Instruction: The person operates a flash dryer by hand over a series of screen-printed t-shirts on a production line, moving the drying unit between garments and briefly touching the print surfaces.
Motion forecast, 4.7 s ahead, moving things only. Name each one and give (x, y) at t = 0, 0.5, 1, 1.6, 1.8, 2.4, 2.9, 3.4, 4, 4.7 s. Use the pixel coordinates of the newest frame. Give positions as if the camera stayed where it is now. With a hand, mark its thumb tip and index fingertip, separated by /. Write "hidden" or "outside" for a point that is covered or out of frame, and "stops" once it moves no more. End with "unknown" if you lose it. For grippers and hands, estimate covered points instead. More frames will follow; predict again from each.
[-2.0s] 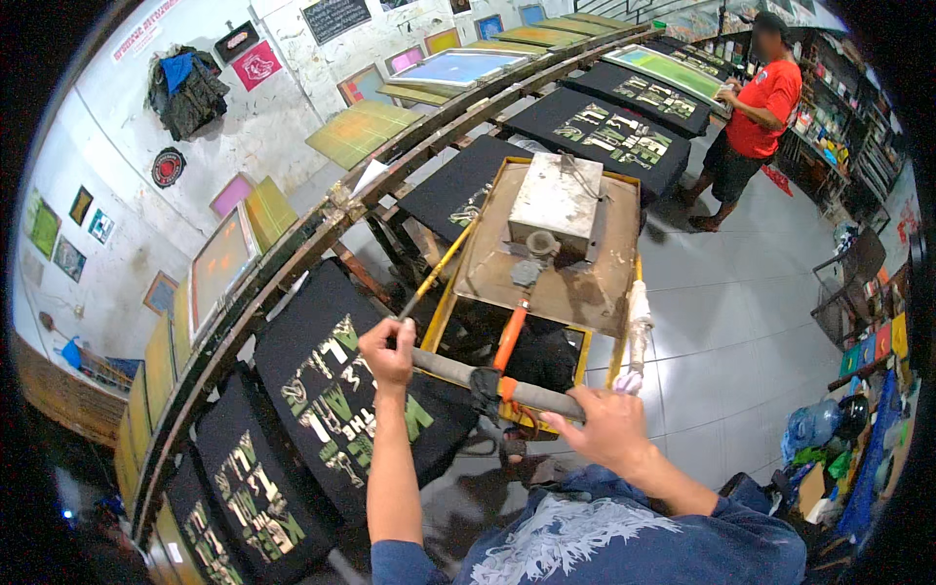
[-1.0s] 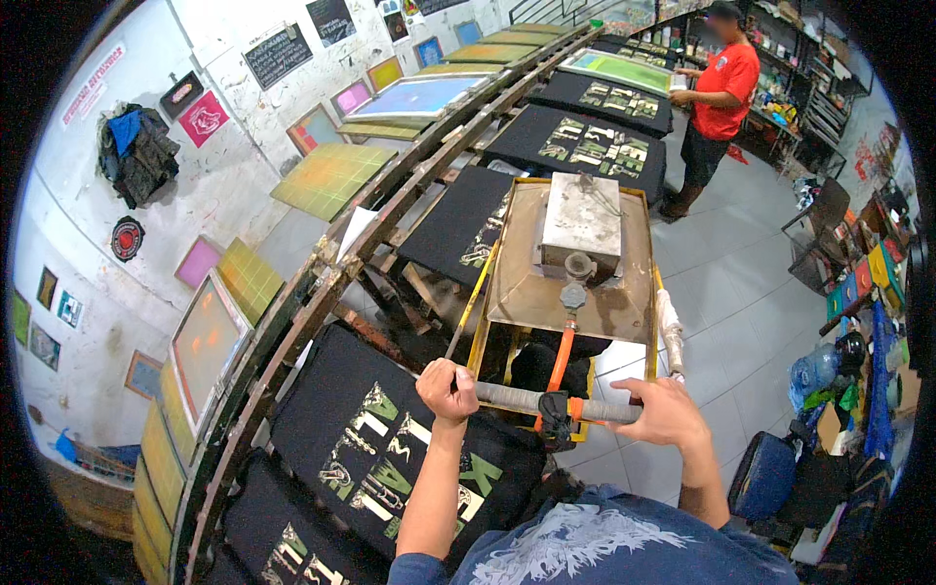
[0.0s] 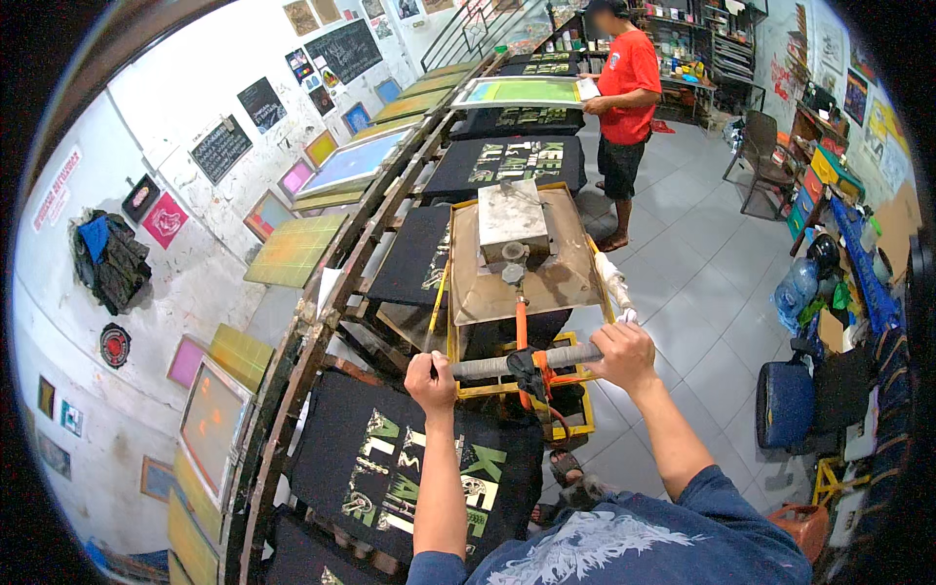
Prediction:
yellow-framed flash dryer: (515, 281) (518, 278) (539, 286) (572, 381) (558, 425) (498, 461) (471, 483) (462, 511) (478, 514) (477, 526)
left hand: (433, 352)/(440, 363) (426, 345)/(434, 351) (429, 354)/(432, 363) (582, 485)/(586, 506) (613, 519)/(619, 537) (545, 573)/(563, 584) outside outside outside outside
right hand: (586, 361)/(598, 345) (577, 357)/(589, 344) (587, 362)/(592, 349) (663, 361)/(678, 357) (657, 376)/(674, 367) (580, 415)/(588, 401) (576, 487)/(586, 479) (573, 512)/(583, 501) (628, 495)/(656, 485) (546, 539)/(512, 548)

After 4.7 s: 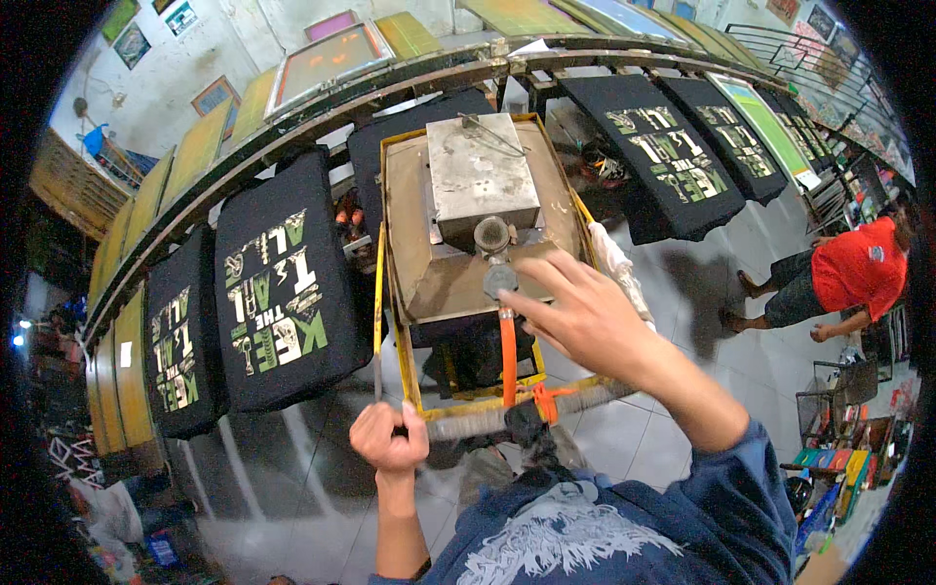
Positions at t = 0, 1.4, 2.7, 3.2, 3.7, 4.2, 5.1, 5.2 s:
yellow-framed flash dryer: (490, 260) (464, 272) (469, 265) (471, 263) (469, 256) (480, 249) (253, 233) (239, 225)
left hand: (403, 403)/(399, 428) (420, 385)/(414, 407) (417, 390)/(410, 415) (415, 393)/(408, 416) (422, 388)/(418, 411) (414, 387)/(411, 414) (192, 483)/(204, 502) (195, 504)/(208, 522)
right hand: (535, 324)/(509, 293) (500, 289)/(501, 265) (511, 293)/(493, 276) (512, 293)/(493, 277) (579, 314)/(578, 284) (625, 351)/(627, 366) outside/(282, 527) outside

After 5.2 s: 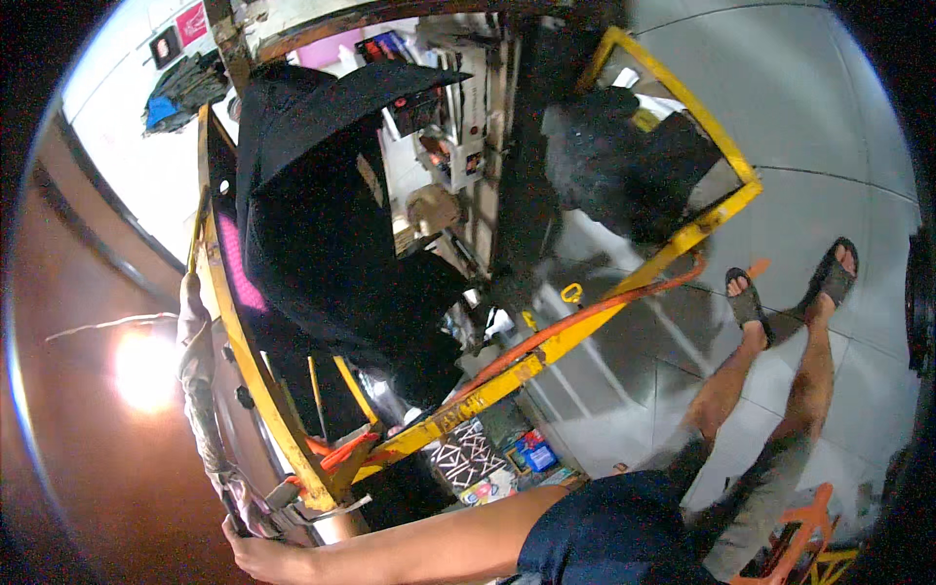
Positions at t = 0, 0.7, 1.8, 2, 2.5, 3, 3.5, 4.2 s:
yellow-framed flash dryer: (271, 383) (324, 293) (237, 371) (238, 371) (243, 373) (245, 370) (260, 386) (261, 361)
left hand: (335, 502)/(344, 508) (359, 450)/(366, 452) (292, 382)/(314, 388) (290, 378)/(311, 382) (296, 383)/(315, 388) (294, 384)/(314, 389) (330, 420)/(346, 429) (347, 420)/(365, 432)
right hand: (247, 556)/(239, 538) (273, 518)/(269, 503) (256, 445)/(272, 468) (256, 446)/(274, 463) (255, 448)/(273, 464) (251, 447)/(268, 461) (269, 460)/(284, 479) (250, 411)/(255, 421)

